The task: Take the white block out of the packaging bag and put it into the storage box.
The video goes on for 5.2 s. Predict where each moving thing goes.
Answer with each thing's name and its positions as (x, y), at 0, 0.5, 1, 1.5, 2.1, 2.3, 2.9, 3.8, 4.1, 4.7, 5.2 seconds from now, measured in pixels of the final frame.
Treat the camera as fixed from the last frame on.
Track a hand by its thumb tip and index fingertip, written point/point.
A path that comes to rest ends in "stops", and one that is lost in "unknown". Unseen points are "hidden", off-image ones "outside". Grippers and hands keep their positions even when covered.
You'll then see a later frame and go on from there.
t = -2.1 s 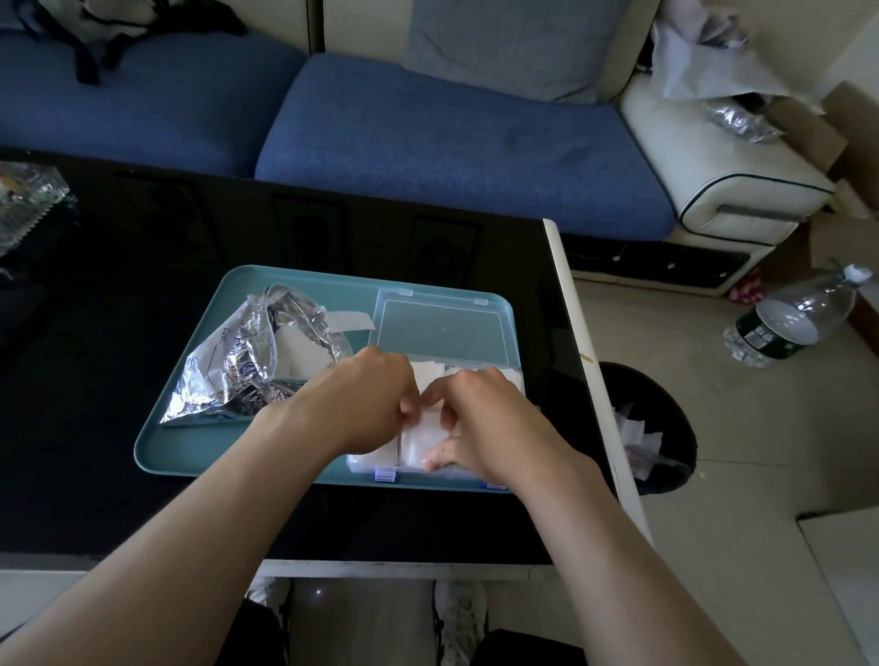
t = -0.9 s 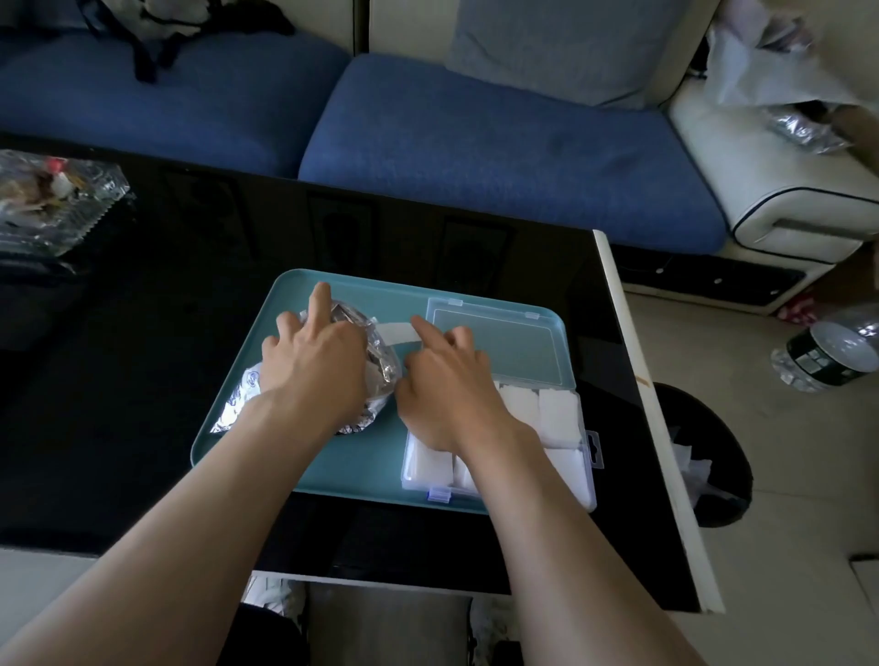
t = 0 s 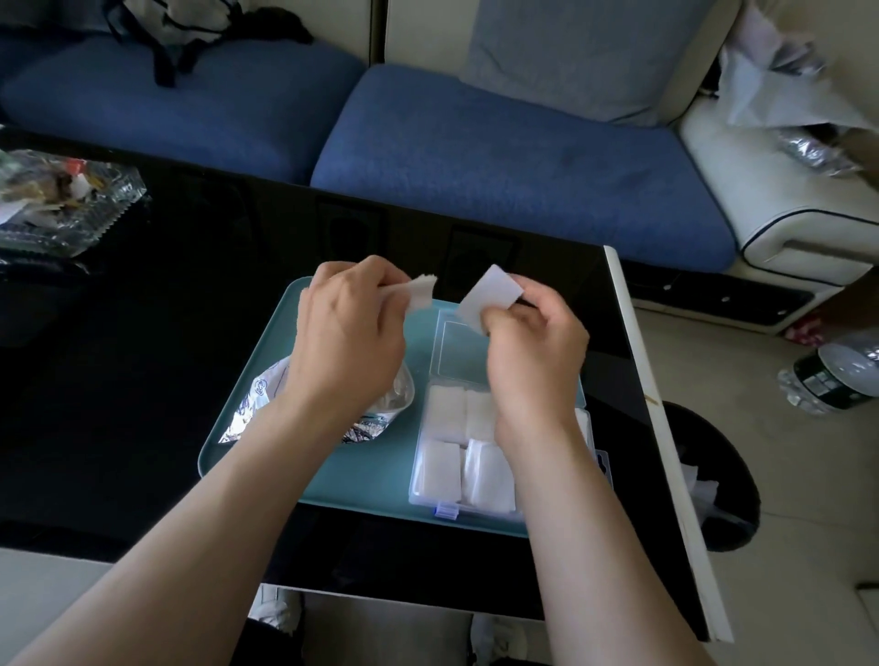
silver foil packaging bag: (295, 398) (295, 398) (295, 398) (295, 398) (295, 398) (295, 398) (295, 398) (357, 380) (380, 336) (380, 341) (355, 360)
thin white square pad: (490, 297) (480, 318) (499, 343) (511, 353) (441, 470) stops
white square pad: (411, 290) (465, 341) (489, 353) hidden hidden hidden hidden hidden hidden hidden hidden
bunch of white square pads: hidden hidden hidden hidden hidden hidden hidden (389, 387) (398, 364) (409, 373) (421, 333)
left hand: (392, 293)/(402, 290) (455, 301)/(474, 315) (473, 324)/(499, 335) (494, 316)/(508, 344) (412, 442)/(428, 427) (411, 449)/(427, 432) (357, 362)/(393, 335) (343, 349)/(369, 316) (377, 356)/(386, 296) (376, 353)/(391, 290) (359, 333)/(380, 308)
right hand: (496, 315)/(506, 277) (495, 327)/(486, 315) (515, 350)/(534, 327) (538, 339)/(520, 341) (449, 446)/(445, 434) (452, 447)/(440, 442) (450, 464)/(441, 461) (436, 382)/(407, 366) (405, 387)/(387, 354) (400, 380)/(395, 388) (441, 340)/(432, 332)

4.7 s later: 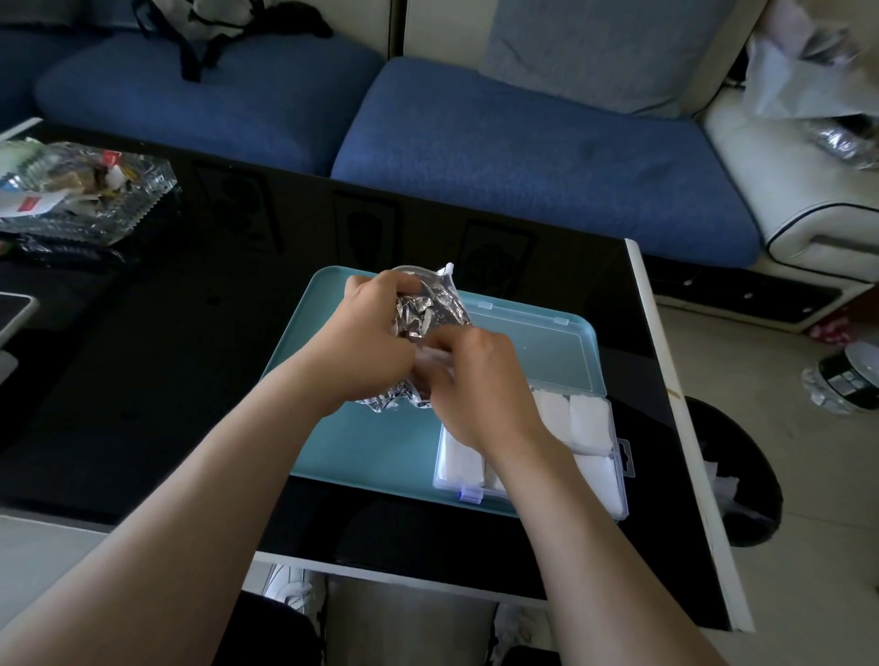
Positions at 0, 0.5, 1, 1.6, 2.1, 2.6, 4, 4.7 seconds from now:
silver foil packaging bag: (415, 323) (389, 341) (395, 339) (368, 328) stops
bunch of white square pads: (434, 360) (447, 321) (465, 296) (538, 276) (548, 316) (549, 345) (540, 330) (531, 317)
left hand: (403, 339)/(418, 278) (386, 319)/(406, 296) (425, 318)/(419, 325) (440, 283)/(427, 304) (511, 334)/(543, 330) (512, 348)/(518, 328) (520, 351)/(531, 322) (487, 331)/(509, 326)
right hand: (425, 366)/(421, 374) (466, 327)/(457, 319) (483, 309)/(473, 299) (538, 304)/(541, 276) (562, 338)/(565, 319) (601, 340)/(610, 311) (567, 326)/(585, 309) (570, 331)/(558, 331)

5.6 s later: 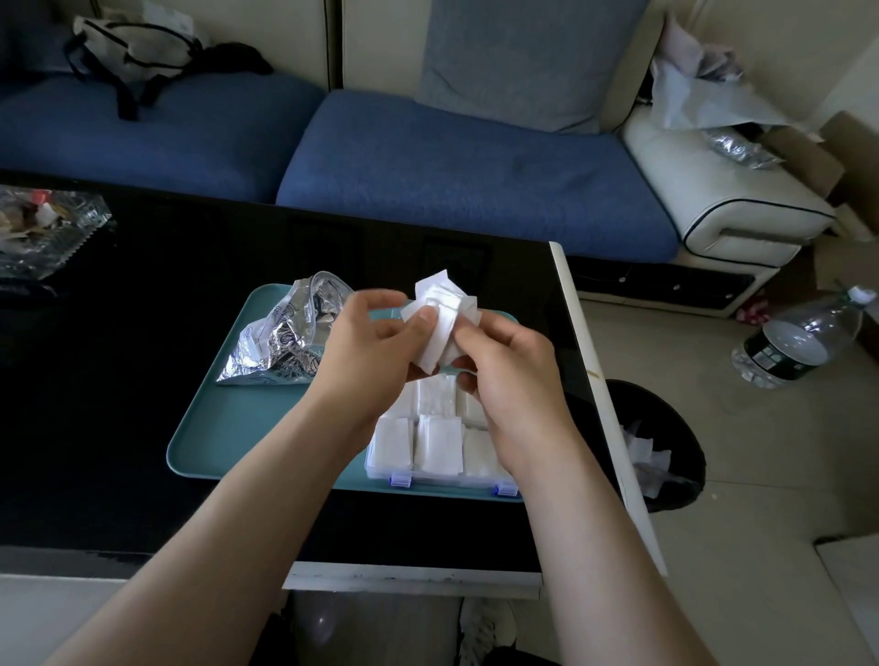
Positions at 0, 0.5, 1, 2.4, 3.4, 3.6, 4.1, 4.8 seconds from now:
left hand: (427, 309)/(411, 304) (428, 311)/(450, 313) (426, 305)/(433, 302) (421, 294)/(443, 306) (412, 300)/(435, 307) (417, 302)/(440, 307) (408, 308)/(433, 317) (415, 322)/(440, 312)
right hand: (454, 314)/(441, 310) (451, 323)/(435, 316) (460, 305)/(458, 313) (458, 312)/(466, 302) (469, 302)/(480, 300) (465, 303)/(479, 297) (460, 319)/(473, 291) (452, 322)/(473, 311)

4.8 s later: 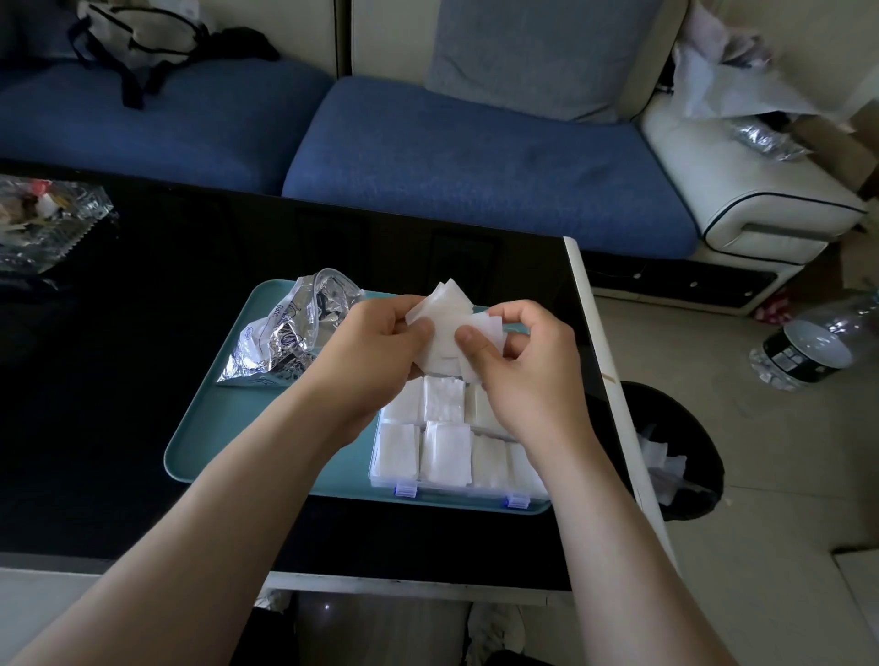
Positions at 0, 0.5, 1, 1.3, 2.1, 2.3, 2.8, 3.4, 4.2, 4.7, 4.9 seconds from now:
bunch of white square pads: (452, 330) (455, 321) (439, 317) (442, 313) (461, 311) (454, 315) (441, 314) (444, 312) (447, 325) (433, 336) (443, 341)
left hand: (423, 325)/(449, 314) (437, 313)/(460, 311) (428, 318)/(440, 311) (428, 312)/(443, 312) (438, 312)/(468, 320) (444, 305)/(472, 321) (422, 303)/(449, 314) (420, 309)/(447, 317) (430, 311)/(461, 332) (408, 300)/(438, 333) (435, 305)/(452, 337)
right hand: (462, 326)/(485, 314) (466, 315)/(487, 310) (504, 336)/(502, 301) (464, 319)/(459, 318) (474, 309)/(478, 311) (465, 312)/(466, 314) (473, 324)/(469, 321) (483, 316)/(477, 310) (468, 319)/(472, 317) (440, 329)/(440, 305) (450, 330)/(448, 318)

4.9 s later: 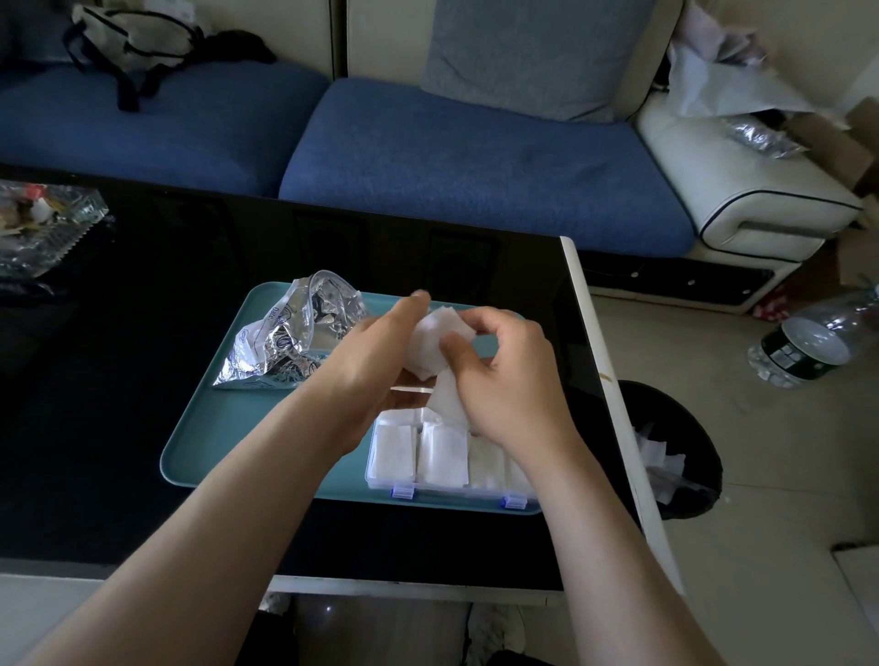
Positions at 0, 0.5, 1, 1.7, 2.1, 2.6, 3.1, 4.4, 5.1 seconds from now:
bunch of white square pads: (438, 342) (447, 347) (459, 330) (438, 320) (443, 322) (443, 320) (438, 320) (443, 340) (441, 344)
left hand: (429, 305)/(447, 338) (440, 351)/(431, 308) (453, 326)/(465, 342) (443, 339)/(448, 328) (433, 342)/(441, 337) (437, 332)/(433, 325) (428, 319)/(444, 321) (422, 330)/(431, 361) (417, 337)/(446, 360)
right hand: (445, 331)/(443, 318) (496, 306)/(504, 284) (501, 304)/(496, 285) (457, 318)/(463, 309) (491, 305)/(491, 299) (461, 316)/(462, 322) (455, 324)/(466, 314) (457, 343)/(463, 323) (460, 332)/(447, 309)

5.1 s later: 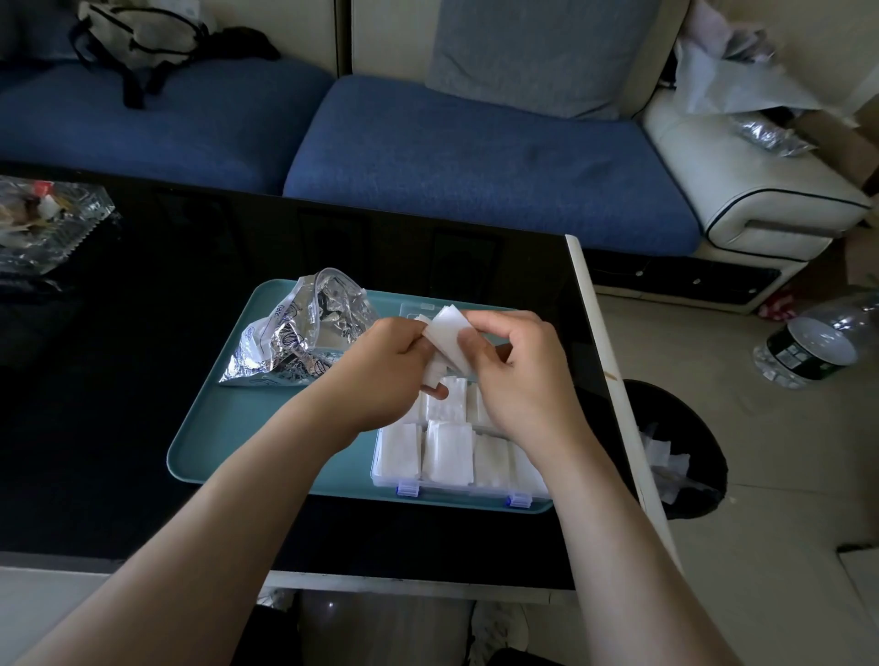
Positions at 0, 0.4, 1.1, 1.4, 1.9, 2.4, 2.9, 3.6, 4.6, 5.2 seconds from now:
bunch of white square pads: (448, 342) (452, 338) (452, 363) (466, 375) (506, 397) (514, 458) (522, 461) stops
left hand: (423, 335)/(452, 359) (413, 352)/(448, 301) (443, 369)/(462, 372) (453, 391)/(476, 395) (455, 377)/(470, 377) (474, 480)/(494, 446) (478, 485)/(513, 438) (494, 456)/(511, 443) (496, 489)/(502, 447) (500, 488)/(510, 443)
right hand: (467, 330)/(454, 308) (479, 333)/(481, 316) (435, 397)/(444, 312) (444, 404)/(458, 321) (528, 370)/(511, 351) (541, 431)/(519, 418) (545, 437)/(534, 452) (539, 442)/(545, 418) (544, 437)/(538, 436) (536, 454)/(525, 429)

